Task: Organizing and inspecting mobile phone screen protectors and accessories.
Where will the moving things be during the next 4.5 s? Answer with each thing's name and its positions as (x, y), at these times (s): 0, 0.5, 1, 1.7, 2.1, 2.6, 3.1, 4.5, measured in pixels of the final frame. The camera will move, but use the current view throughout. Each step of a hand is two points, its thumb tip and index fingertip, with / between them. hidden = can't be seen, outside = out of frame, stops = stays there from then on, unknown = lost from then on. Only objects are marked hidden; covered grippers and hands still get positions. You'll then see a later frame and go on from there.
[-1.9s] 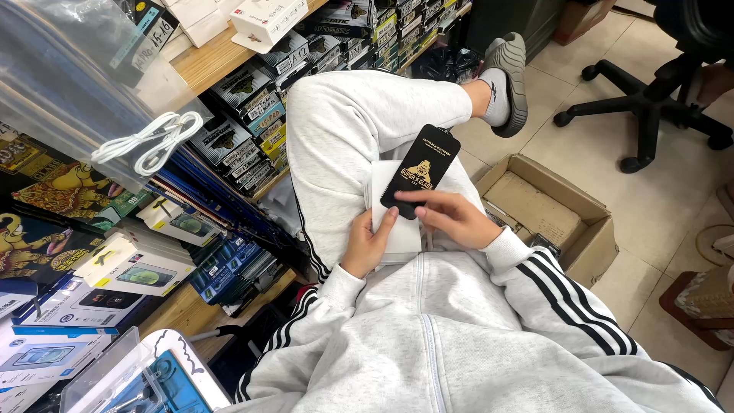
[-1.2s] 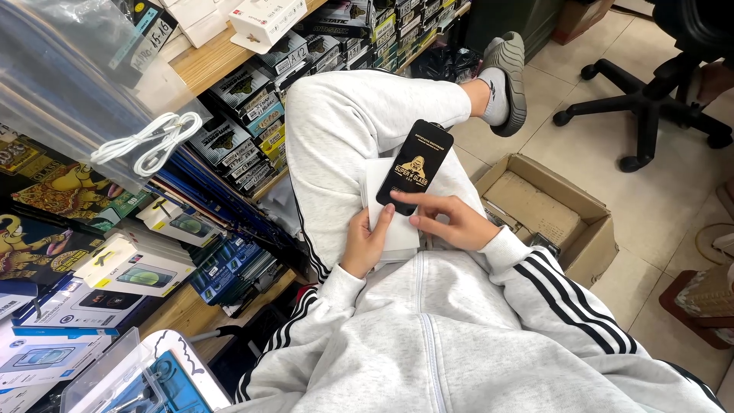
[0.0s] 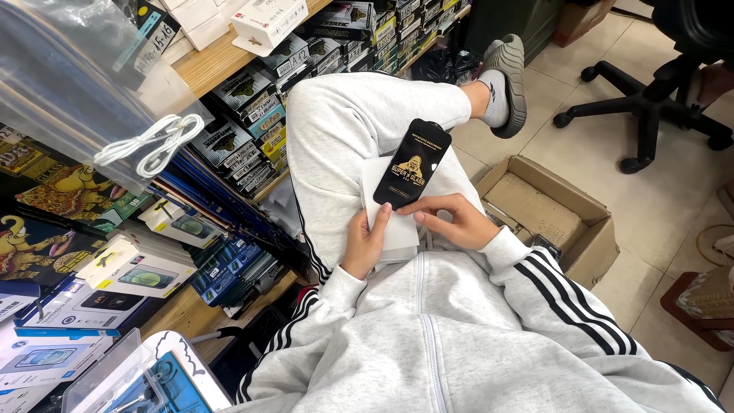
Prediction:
black screen protector with gold gorilla logo: (413, 165) (418, 172) (426, 180) (428, 179) (435, 180) (457, 166) (467, 145) (460, 154)
translucent white protector sleeve: (390, 209) (393, 210) (399, 212) (399, 213) (403, 214) (405, 219) stops
left hand: (389, 205)/(392, 227) (394, 207)/(396, 227) (399, 214)/(397, 233) (399, 213)/(398, 231) (403, 214)/(404, 233) (402, 215)/(403, 235) (412, 221)/(408, 236) (410, 219)/(407, 236)
right hand: (417, 215)/(400, 211) (445, 178)/(443, 140) (423, 204)/(408, 176) (453, 171)/(460, 136) (431, 191)/(432, 191) (460, 161)/(461, 157) (475, 153)/(476, 152) (463, 161)/(466, 160)

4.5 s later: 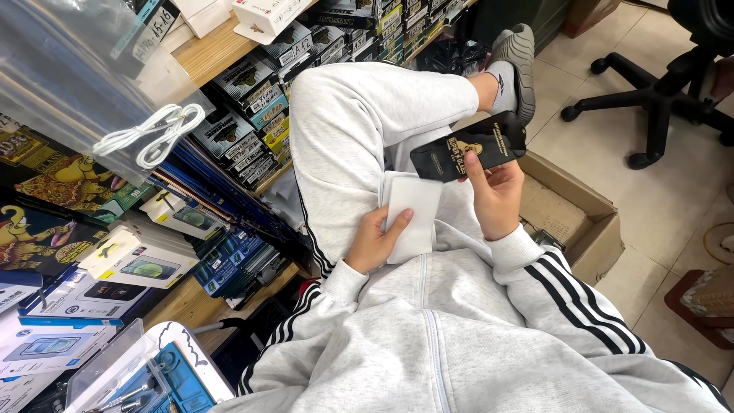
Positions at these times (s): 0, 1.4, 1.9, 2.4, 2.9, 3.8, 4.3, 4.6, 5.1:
black screen protector with gold gorilla logo: (468, 147) (459, 158) (450, 170) (441, 179) (434, 181) (433, 180) hidden hidden hidden
translucent white protector sleeve: (412, 215) (417, 216) (422, 215) (424, 215) (424, 208) (426, 201) (456, 172) (550, 170) (579, 258)
stack of white-sleeved screen protectors: (403, 216) (397, 208) (395, 201) (396, 201) (395, 201) (396, 200) (401, 213) (403, 212) (407, 209)
left hand: (415, 212)/(411, 230) (419, 218)/(415, 230) (415, 216)/(417, 226) (415, 216)/(416, 227) (414, 213)/(416, 224) (412, 213)/(414, 227) (400, 210)/(412, 207) (404, 210)/(420, 209) (407, 206)/(424, 206)
right hand: (471, 155)/(473, 153) (471, 157)/(467, 155) (458, 156)/(475, 129) (450, 161)/(472, 124) (432, 186)/(457, 128) (443, 177)/(454, 148) (478, 154)/(491, 126) (576, 161)/(580, 154) (601, 263)/(604, 258)

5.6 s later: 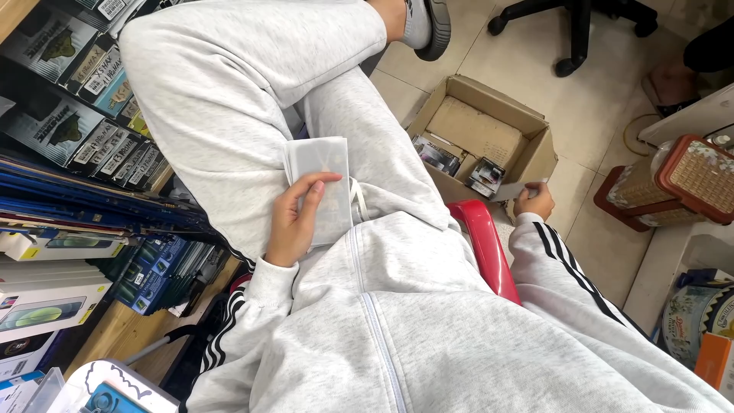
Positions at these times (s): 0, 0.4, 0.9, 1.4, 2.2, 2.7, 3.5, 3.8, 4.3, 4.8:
stack of white-sleeved screen protectors: (319, 189) (320, 190) (319, 190) (319, 189) (322, 194) (319, 196) (304, 208) (310, 204) (308, 196) (301, 192)
translucent white protector sleeve: hidden hidden hidden hidden hidden (324, 194) (326, 178) (328, 181) (331, 185) (333, 187)
left hand: (319, 185)/(339, 180) (320, 186)/(339, 181) (321, 188)/(340, 182) (320, 187)/(339, 181) (321, 197)/(340, 186) (325, 200)/(329, 183) (329, 203)/(299, 155) (323, 198)/(323, 177) (333, 203)/(331, 206) (334, 208)/(330, 216)
right hand: (525, 190)/(527, 187) (518, 193)/(522, 190) (511, 202)/(517, 199) (495, 206)/(513, 194) (504, 122)/(504, 115) (336, 162)/(331, 135) (349, 140)/(348, 127) (348, 142)/(347, 128) (367, 123)/(353, 138) (357, 129)/(370, 152)

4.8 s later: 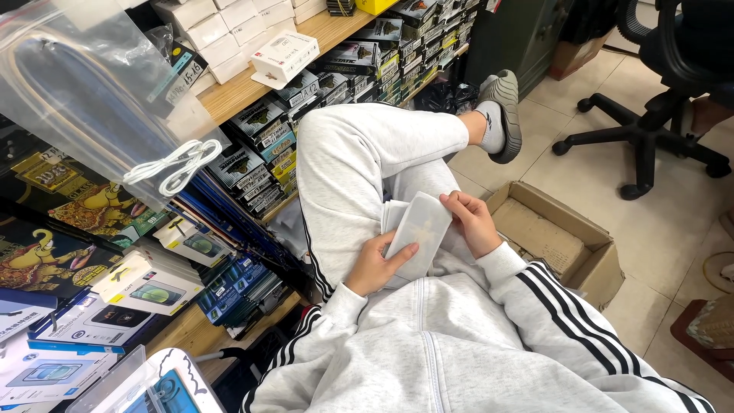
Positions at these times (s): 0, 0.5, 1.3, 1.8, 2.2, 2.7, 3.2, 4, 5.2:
black screen protector with gold winged figure: hidden hidden (428, 218) (452, 191) (454, 193) (461, 192) (453, 199) (427, 209) (422, 202)
translucent white protector sleeve: (419, 235) (420, 237) (417, 233) (415, 241) (412, 240) (409, 241) (408, 243) (404, 246) (399, 242)
left hand: (420, 250)/(414, 256) (419, 248)/(412, 255) (415, 244)/(410, 251) (418, 246)/(406, 264) (413, 240)/(406, 260) (410, 239)/(403, 262) (410, 239)/(404, 262) (410, 238)/(401, 262) (403, 232)/(397, 254)
right hand: (443, 196)/(451, 214) (439, 205)/(441, 214) (443, 197)/(443, 210) (479, 174)/(472, 189) (482, 178)/(474, 190) (489, 176)/(481, 188) (479, 181)/(471, 190) (441, 196)/(466, 157) (411, 244)/(394, 228)

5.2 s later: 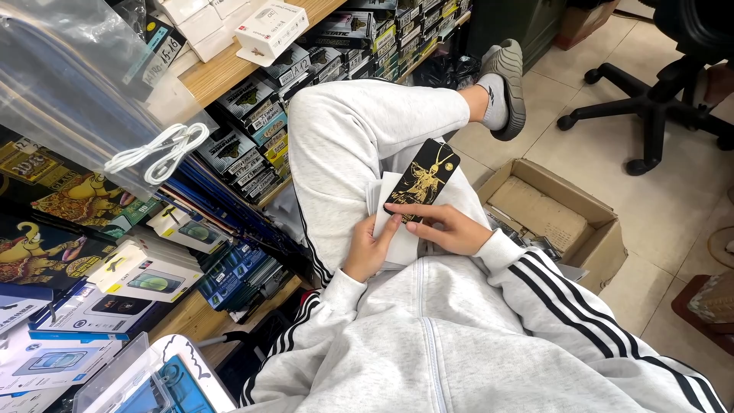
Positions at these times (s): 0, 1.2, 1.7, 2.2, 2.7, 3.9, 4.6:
right hand: (411, 225)/(393, 209) (429, 197)/(429, 153) (433, 195)/(429, 155) (417, 231)/(399, 211) (444, 185)/(444, 144) (433, 205)/(420, 205) (430, 205)/(428, 157)

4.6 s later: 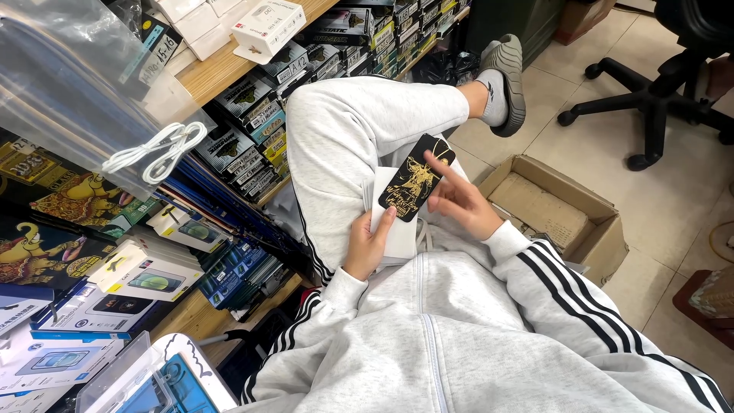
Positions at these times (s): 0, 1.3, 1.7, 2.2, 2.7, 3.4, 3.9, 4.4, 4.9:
black screen protector with gold winged figure: (416, 178) (423, 182) (423, 183) (423, 184) (420, 183) (418, 181) (408, 178) (413, 177) (404, 189)
translucent white protector sleeve: (395, 219) (396, 220) (398, 221) (397, 222) (396, 221) (395, 219) (384, 214) (392, 219) (394, 234)
left hand: (398, 207)/(395, 231) (400, 210)/(396, 235) (402, 210)/(397, 235) (401, 209)/(398, 232) (401, 209)/(396, 235) (396, 208)/(395, 231) (384, 206)/(385, 233) (393, 209)/(391, 237) (401, 227)/(389, 246)
right hand: (429, 202)/(425, 153) (418, 218)/(402, 182) (417, 206)/(418, 154) (418, 223)/(400, 203) (425, 195)/(438, 137) (432, 198)/(426, 159) (409, 237)/(389, 205) (412, 222)/(398, 199) (404, 203)/(388, 185)

